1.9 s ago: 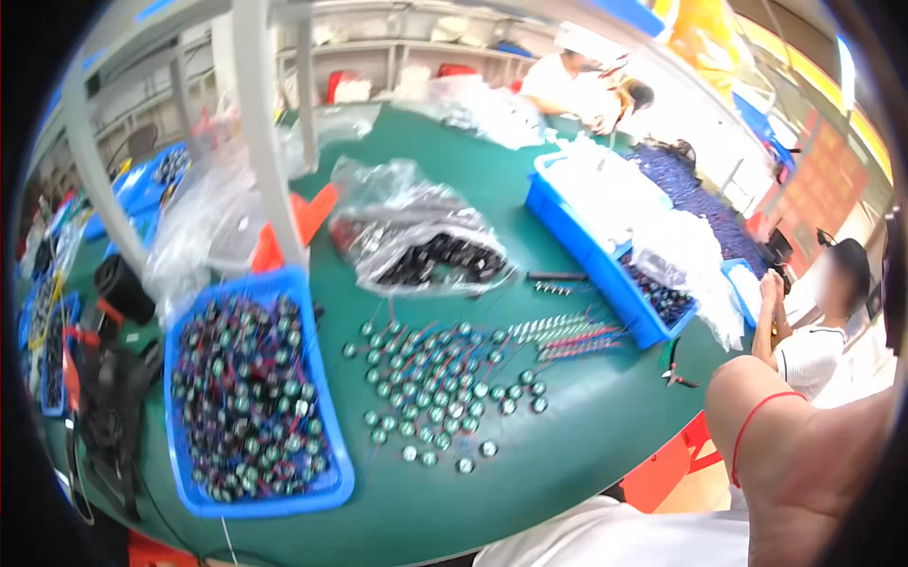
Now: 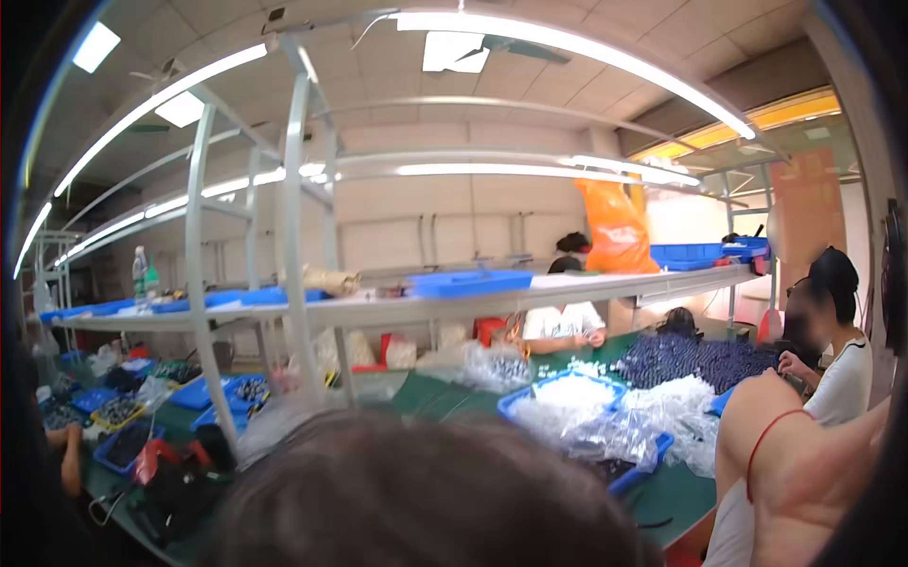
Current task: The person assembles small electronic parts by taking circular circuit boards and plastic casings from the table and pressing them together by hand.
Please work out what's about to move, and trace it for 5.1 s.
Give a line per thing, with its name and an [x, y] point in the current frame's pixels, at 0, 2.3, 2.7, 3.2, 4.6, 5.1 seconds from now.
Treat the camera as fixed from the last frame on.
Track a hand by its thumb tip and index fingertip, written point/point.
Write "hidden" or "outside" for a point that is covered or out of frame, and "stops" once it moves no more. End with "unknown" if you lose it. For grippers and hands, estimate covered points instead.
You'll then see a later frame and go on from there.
short green circuit board strip: hidden [485, 474] [485, 474] [489, 483] [437, 500] [438, 511]
right hand: [850, 354]/[848, 327] [748, 391]/[730, 367] [491, 457]/[492, 453] [496, 484]/[499, 481] [440, 504]/[427, 491] [437, 514]/[430, 501]

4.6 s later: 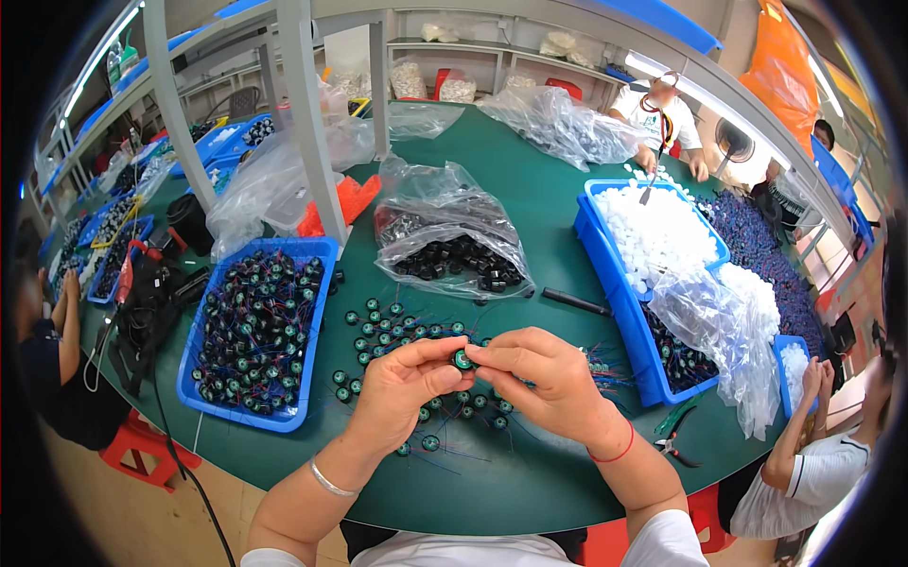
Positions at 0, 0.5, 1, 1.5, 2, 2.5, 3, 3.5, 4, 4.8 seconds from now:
short green circuit board strip: [485, 364] [479, 373] [541, 341] [537, 292] [488, 299] [516, 338] [491, 346] [508, 360] [487, 357] [553, 301]
round black plastic casing: [463, 360] [456, 367] [382, 413] [374, 427] [364, 445] stops
round black plastic casing: hidden hidden hidden hidden hidden [477, 333] [467, 349] [470, 351] [462, 352] [360, 459]
left hand: [449, 369]/[459, 337] [456, 367]/[460, 348] [375, 414]/[378, 399] [386, 443]/[385, 430] [387, 315]/[387, 285] [479, 342]/[489, 312] [470, 368]/[473, 330] [473, 372]/[473, 331] [461, 357]/[465, 333] [367, 465]/[366, 449]
right hand: [488, 375]/[475, 350] [476, 379]/[473, 358] [529, 344]/[531, 324] [524, 298]/[530, 283] [490, 304]/[491, 294] [499, 352]/[492, 324] [498, 359]/[482, 327] [495, 366]/[485, 346] [483, 368]/[478, 343] [539, 305]/[542, 285]

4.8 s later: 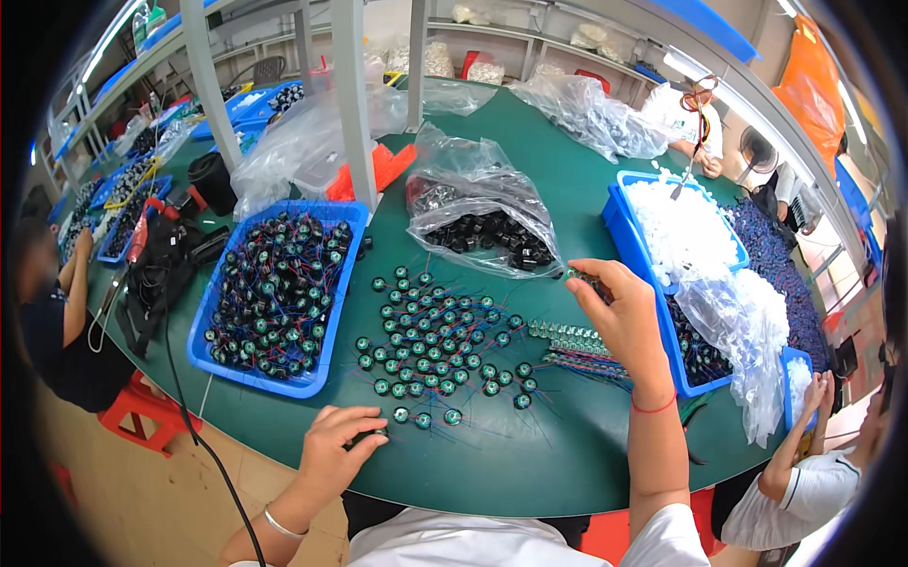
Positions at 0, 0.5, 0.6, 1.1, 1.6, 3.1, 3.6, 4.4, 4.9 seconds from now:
short green circuit board strip: [587, 282] [563, 271] [559, 269] [541, 261] [533, 281] [546, 323] [542, 327] hidden hidden
round black plastic casing: [377, 431] [398, 407] [398, 407] [398, 407] [398, 407] [398, 407] [398, 407] [398, 407] hidden
round black plastic casing: hidden hidden hidden hidden [507, 283] [525, 313] [515, 307] [398, 429] hidden
left hand: [383, 438]/[384, 421] [399, 368]/[401, 349] [422, 328]/[425, 306] [488, 271]/[490, 259] [513, 297]/[517, 266] [528, 326]/[534, 294] [517, 311]/[523, 284] [395, 438]/[399, 419] [446, 355]/[457, 323]
right hand: [573, 285]/[577, 266] [527, 247]/[531, 245] [519, 250]/[521, 250] [548, 261]/[540, 261] [552, 294]/[542, 279] [553, 324]/[546, 308] [538, 333]/[544, 312] [553, 291]/[554, 284] [540, 325]/[537, 310]

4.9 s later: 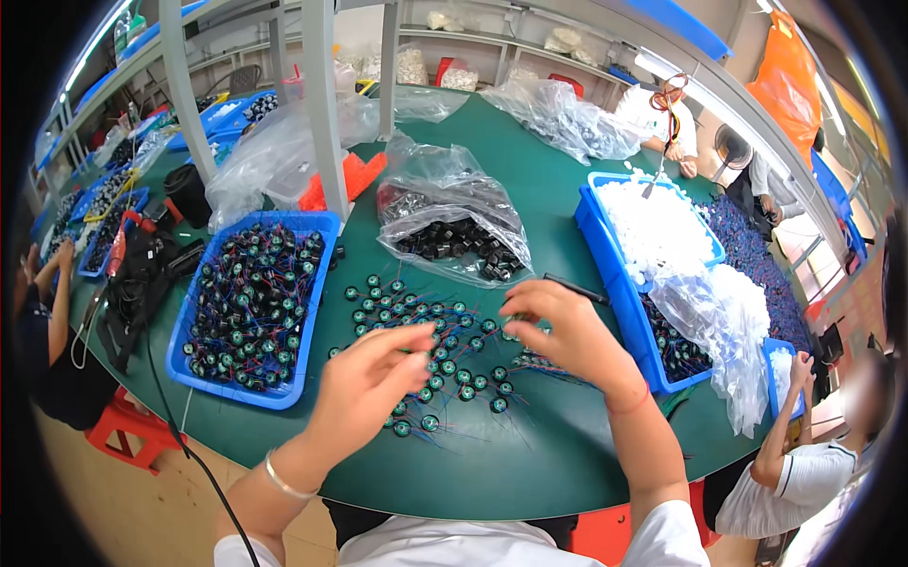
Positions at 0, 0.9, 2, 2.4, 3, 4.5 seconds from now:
round black plastic casing: hidden [466, 353] [457, 358] [413, 330] [340, 446] hidden
left hand: [418, 361]/[427, 329] [450, 351]/[472, 336] [460, 361]/[466, 340] [413, 332]/[417, 314] [367, 444]/[367, 428] [456, 364]/[461, 324]
right hand: [513, 328]/[509, 313] [498, 361]/[488, 335] [472, 368]/[473, 353] [489, 362]/[492, 344] [536, 293]/[539, 287] [471, 356]/[454, 330]

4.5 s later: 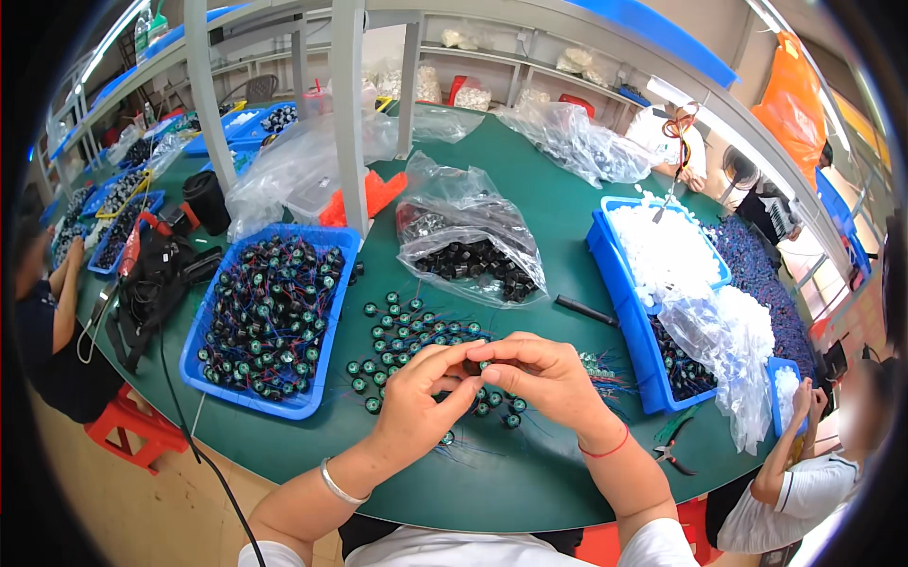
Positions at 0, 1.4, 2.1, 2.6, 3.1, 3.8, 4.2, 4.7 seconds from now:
long green circuit board strip: [557, 353] [557, 353] [557, 353] [557, 353] [557, 353] [558, 347] [586, 317] [557, 293]
round black plastic casing: [474, 367] [466, 375] [468, 389] [525, 366] [526, 415] stops
left hand: [475, 381]/[481, 342] [467, 390]/[475, 353] [460, 398]/[478, 371] [451, 381]/[453, 330] [381, 440]/[394, 427] [463, 272]/[462, 270] [447, 276]/[453, 272] [487, 260]/[496, 254]
right hand: [491, 373]/[476, 348] [480, 383]/[488, 376] [477, 397]/[490, 386] [538, 368]/[539, 363] [538, 411]/[540, 409] [554, 357]/[565, 346] [576, 330]/[587, 309] [541, 306]/[535, 282]

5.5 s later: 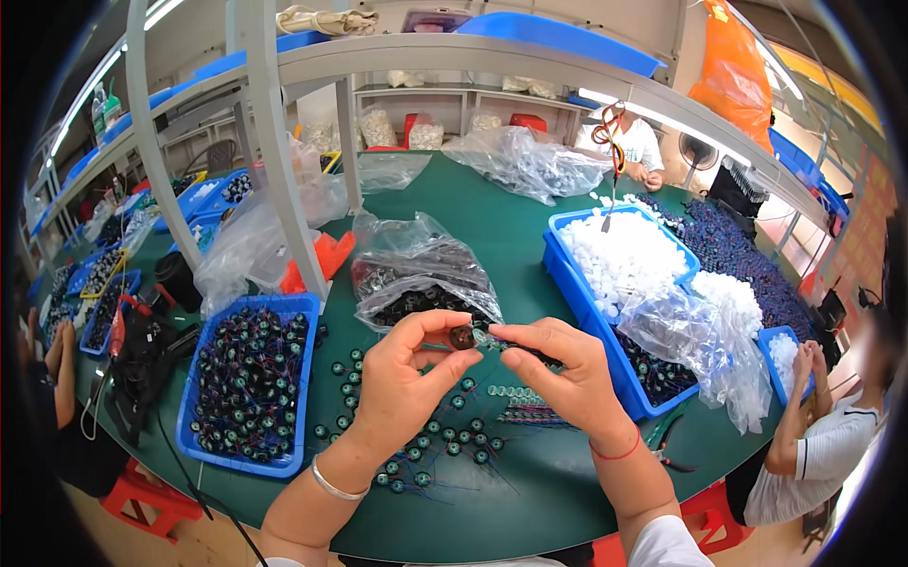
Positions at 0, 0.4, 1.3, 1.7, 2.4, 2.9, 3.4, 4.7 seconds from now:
long green circuit board strip: [497, 342] [495, 347] [498, 357] [494, 360] [544, 327] [554, 316] [558, 310] [516, 323]
round black plastic casing: [463, 337] [469, 346] [470, 355] [468, 355] [433, 299] [461, 337] [483, 365] [483, 365]
left hand: [474, 357]/[465, 317] [480, 367]/[461, 333] [478, 369]/[466, 338] [472, 358]/[473, 330] [429, 310]/[427, 291] [488, 363]/[491, 356] [478, 321]/[483, 317] [465, 318]/[460, 308]
right hand: [506, 358]/[500, 325] [503, 365]/[498, 332] [503, 369]/[495, 341] [494, 372]/[490, 343] [528, 327]/[534, 309] [541, 319]/[543, 299] [542, 315]/[544, 293] [503, 329]/[505, 311]

